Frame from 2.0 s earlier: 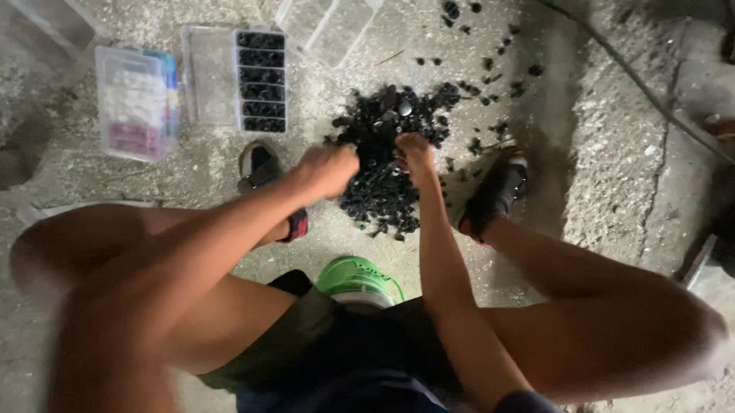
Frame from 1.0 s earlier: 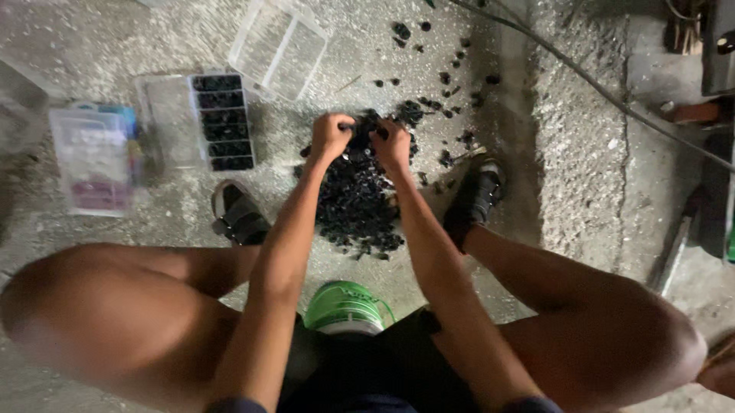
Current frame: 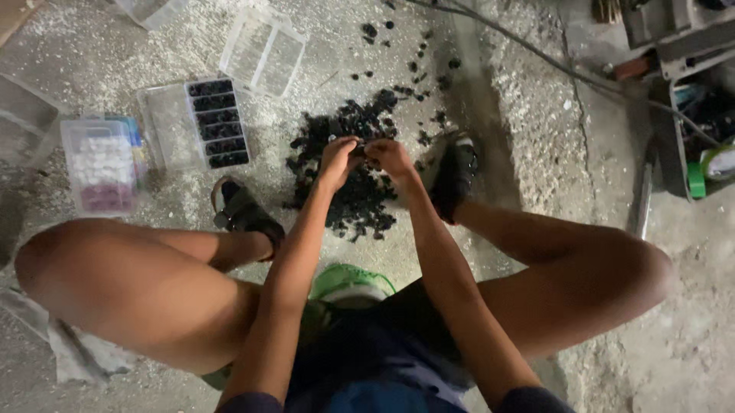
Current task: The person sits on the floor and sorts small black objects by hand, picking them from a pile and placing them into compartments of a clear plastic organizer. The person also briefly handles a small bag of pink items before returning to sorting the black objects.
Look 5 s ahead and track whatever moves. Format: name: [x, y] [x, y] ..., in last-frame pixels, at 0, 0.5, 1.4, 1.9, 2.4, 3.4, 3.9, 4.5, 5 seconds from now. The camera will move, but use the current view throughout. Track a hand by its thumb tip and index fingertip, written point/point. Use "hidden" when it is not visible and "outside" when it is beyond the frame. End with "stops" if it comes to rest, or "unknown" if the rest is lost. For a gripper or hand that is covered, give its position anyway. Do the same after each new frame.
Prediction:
clear box of pink and white clips: [100, 166] [100, 166] [100, 166] [100, 166] [100, 166] [100, 166] [100, 166] [150, 123] [195, 176]
small white clip: hidden hidden hidden hidden outside outside [177, 42] hidden hidden
left hand: [359, 133]/[364, 128] [350, 140]/[360, 147] [222, 37]/[252, 44] outside outside outside [188, 55]/[164, 60] [99, 153]/[136, 160] [136, 210]/[147, 218]
right hand: [356, 137]/[355, 138] [355, 168]/[353, 154] [369, 133]/[366, 123] [364, 31]/[371, 21] outside outside outside/[357, 15] [72, 78]/[51, 34] [150, 154]/[133, 137]

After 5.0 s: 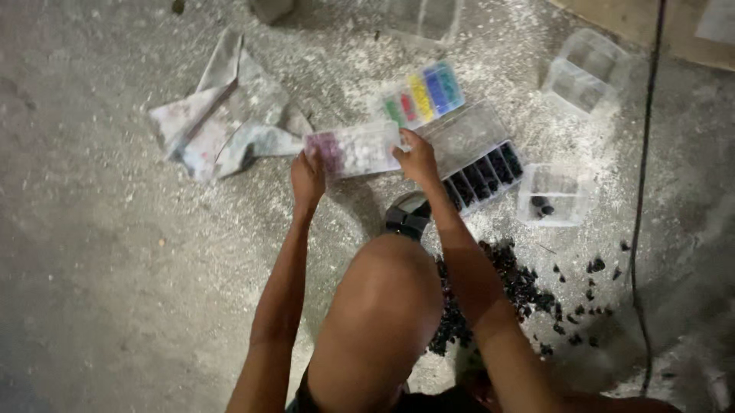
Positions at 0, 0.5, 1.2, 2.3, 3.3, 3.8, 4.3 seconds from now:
clear box of pink and white clips: [356, 150] [411, 137] [418, 100] [407, 100] [426, 94] [424, 93] [436, 111]
left hand: [317, 141]/[307, 143] [373, 131]/[363, 129] [393, 95]/[384, 97] [449, 102]/[451, 88] [430, 119]/[430, 77] [426, 134]/[431, 75] [469, 125]/[466, 72]
right hand: [385, 141]/[395, 117] [436, 152]/[461, 150] [429, 99]/[435, 117] [426, 71]/[424, 68] [433, 106]/[438, 103] [447, 104]/[451, 98] [486, 209]/[478, 198]

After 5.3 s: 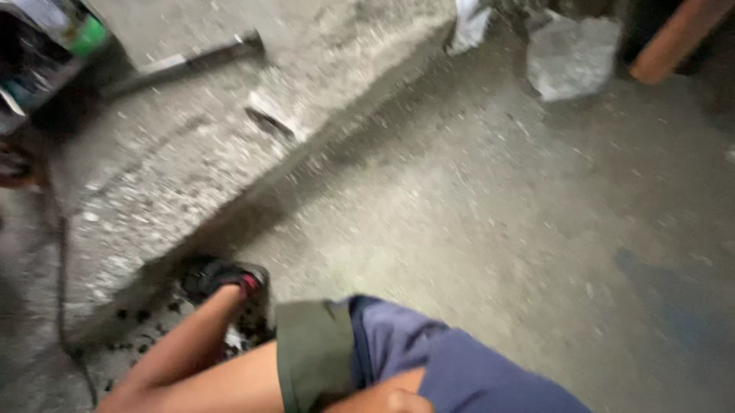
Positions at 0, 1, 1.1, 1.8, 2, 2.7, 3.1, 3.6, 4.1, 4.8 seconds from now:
left hand: [270, 290]/[259, 282] outside outside outside outside outside outside outside outside outside
right hand: outside [268, 411]/[264, 406] [265, 412]/[243, 406] [255, 397]/[239, 385] [227, 407]/[211, 402] outside outside outside/[216, 412] outside outside

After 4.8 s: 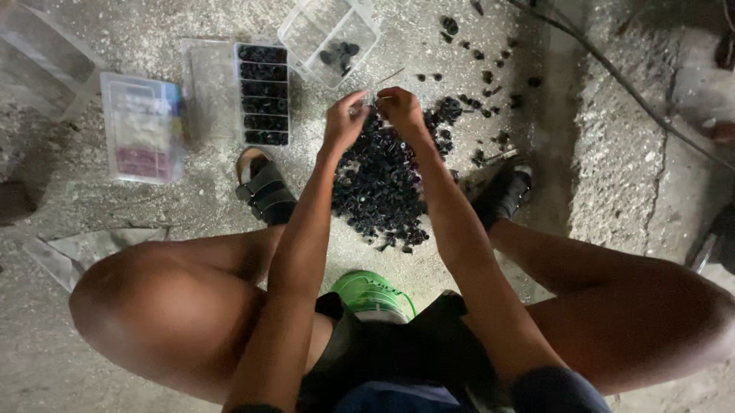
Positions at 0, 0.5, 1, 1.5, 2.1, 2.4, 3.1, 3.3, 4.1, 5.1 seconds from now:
left hand: [372, 96]/[374, 79] [342, 65]/[328, 46] [379, 81]/[380, 78] [358, 114]/[360, 108] [363, 139]/[361, 127] [353, 68]/[355, 67] [382, 158]/[387, 144] [374, 151]/[375, 148] [384, 160]/[375, 160] [386, 141]/[387, 133]
right hand: [370, 87]/[364, 84] [358, 99]/[358, 91] [366, 77]/[361, 82] [368, 149]/[371, 139] [375, 155]/[382, 150] [377, 160]/[382, 155] [382, 188]/[394, 177] [385, 195]/[393, 187] [420, 176]/[424, 192] [374, 149]/[369, 146]

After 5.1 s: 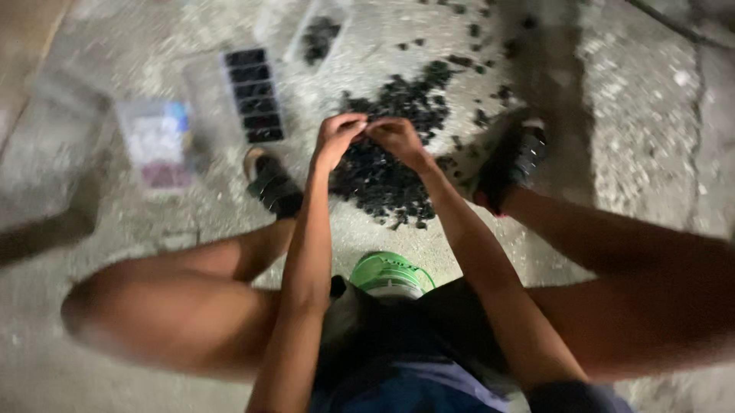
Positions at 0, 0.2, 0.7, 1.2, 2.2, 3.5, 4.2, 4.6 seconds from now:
clear organizer filled with black clips: [239, 98] [239, 98] [239, 98] [234, 100] [224, 93] [215, 101] stops
left hand: [372, 115]/[374, 108] [334, 62]/[326, 52] [315, 120]/[293, 105] [283, 121]/[285, 121] [180, 106]/[181, 113] [280, 119]/[259, 108] [413, 68]/[413, 52] [438, 74]/[442, 61]
right hand: [358, 124]/[354, 123] [382, 112]/[383, 118] [388, 172]/[392, 148] [394, 161]/[394, 151] [401, 155]/[399, 148] [400, 143]/[397, 132] [405, 146]/[437, 128] [411, 148]/[439, 132]

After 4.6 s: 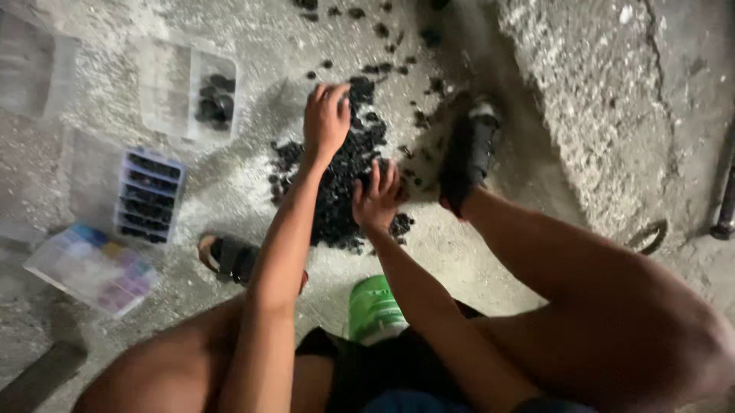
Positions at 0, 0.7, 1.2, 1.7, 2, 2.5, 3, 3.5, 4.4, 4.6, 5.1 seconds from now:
left hand: [351, 91]/[350, 75] [386, 71]/[388, 61] [406, 75]/[421, 63] [316, 175]/[300, 153] [305, 195]/[286, 186] [323, 210]/[285, 231] [318, 168]/[285, 167] [295, 221]/[262, 225] [315, 226]/[317, 234] [329, 219]/[327, 227] [309, 128]/[322, 127]
right hand: [354, 172]/[377, 146] [369, 158]/[375, 153] [366, 165]/[369, 160] [363, 216]/[376, 202] [419, 205]/[445, 193] [387, 203]/[409, 198] [337, 177]/[364, 157] [406, 209]/[436, 206] [377, 212]/[387, 227] [361, 226]/[372, 232] [329, 137]/[331, 120]

